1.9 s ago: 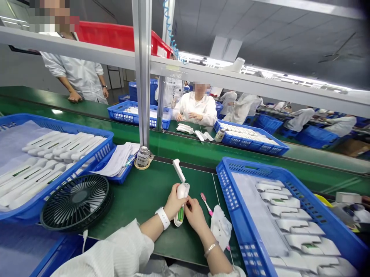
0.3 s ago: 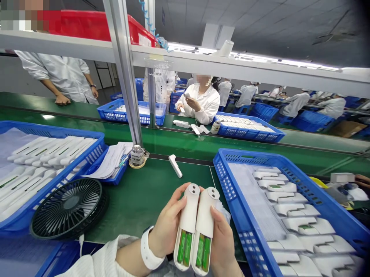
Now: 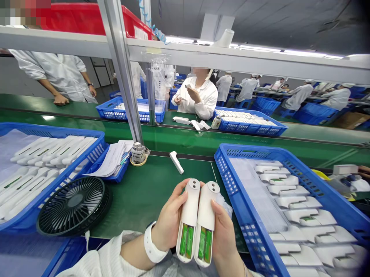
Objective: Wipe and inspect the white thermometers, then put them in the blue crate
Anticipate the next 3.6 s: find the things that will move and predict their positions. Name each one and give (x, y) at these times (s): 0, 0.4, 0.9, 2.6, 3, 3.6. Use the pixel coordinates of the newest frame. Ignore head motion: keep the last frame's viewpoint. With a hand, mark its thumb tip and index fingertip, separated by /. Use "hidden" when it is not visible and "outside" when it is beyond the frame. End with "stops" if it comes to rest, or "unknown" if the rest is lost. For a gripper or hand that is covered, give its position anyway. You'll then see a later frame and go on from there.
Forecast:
white thermometer: (189, 219) (187, 217) (184, 213) (178, 207) stops
white thermometer: (206, 223) (204, 220) (206, 215) (197, 223) (197, 225) (193, 227)
left hand: (188, 191)/(190, 181) (186, 188)/(188, 180) (184, 192)/(187, 182) (193, 206)/(178, 177) (186, 193)/(174, 175) (191, 201)/(176, 175)
right hand: (209, 198)/(202, 185) (210, 194)/(203, 184) (218, 193)/(208, 184) (214, 195)/(201, 184) (205, 198)/(198, 185) (201, 202)/(196, 187)

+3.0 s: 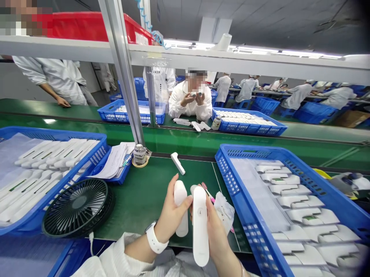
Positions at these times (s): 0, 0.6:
left hand: (189, 193)/(176, 176) (193, 201)/(179, 176)

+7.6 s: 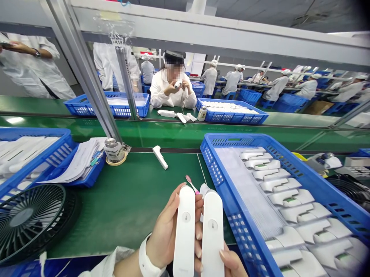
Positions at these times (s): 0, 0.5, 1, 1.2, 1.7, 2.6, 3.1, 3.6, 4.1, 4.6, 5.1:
white thermometer: hidden hidden (187, 225) (188, 224) (184, 227) (184, 231) (175, 220) (148, 188) (140, 165) (141, 166) (153, 164)
white thermometer: (213, 235) (208, 230) (204, 226) (201, 227) (205, 225) (200, 235) (190, 231) (167, 188) (155, 163) (155, 165) (161, 165)
pink and white toothbrush: (195, 190) (195, 190) (195, 190) (195, 190) (195, 190) (195, 190) (195, 190) (185, 171) (171, 147) (149, 158) (150, 159)

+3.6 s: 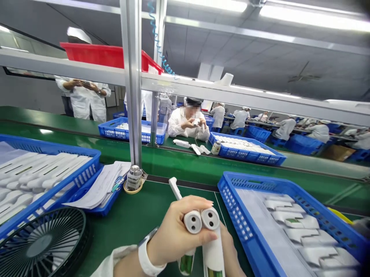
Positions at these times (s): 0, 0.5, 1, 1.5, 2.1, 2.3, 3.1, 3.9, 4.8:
white thermometer: (190, 239) (173, 205) (176, 207) (186, 206) (188, 207) (188, 208) (191, 217) (181, 218) (188, 222)
white thermometer: (212, 245) (189, 206) (191, 210) (195, 209) (197, 204) (198, 203) (203, 209) (200, 225) (207, 230)
pink and white toothbrush: (224, 216) (213, 194) (204, 210) (201, 211) (208, 208) (206, 211) hidden hidden hidden
left hand: (217, 233)/(215, 207) (194, 194)/(192, 179) (196, 200)/(195, 183) (199, 204)/(199, 187) (200, 204)/(201, 189) (199, 203)/(202, 190) (203, 214)/(206, 198) (201, 207)/(199, 189) (204, 201)/(199, 195)
right hand: (207, 222)/(205, 217) (217, 202)/(216, 185) (204, 218)/(199, 199) (199, 220)/(192, 209) (210, 218)/(205, 205) (210, 222)/(205, 209) unknown

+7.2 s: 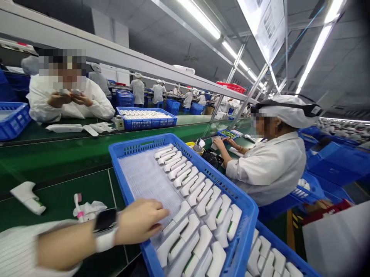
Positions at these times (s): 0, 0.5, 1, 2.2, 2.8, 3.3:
white thermometer: hidden (172, 214) (116, 263) outside (41, 247) (11, 252)
white thermometer: hidden hidden hidden (22, 252) (67, 226) (68, 231)
left hand: (160, 227)/(171, 216) (185, 228)/(184, 190) outside/(111, 235) outside/(45, 214) (22, 273)/(53, 225) (19, 260)/(31, 215)

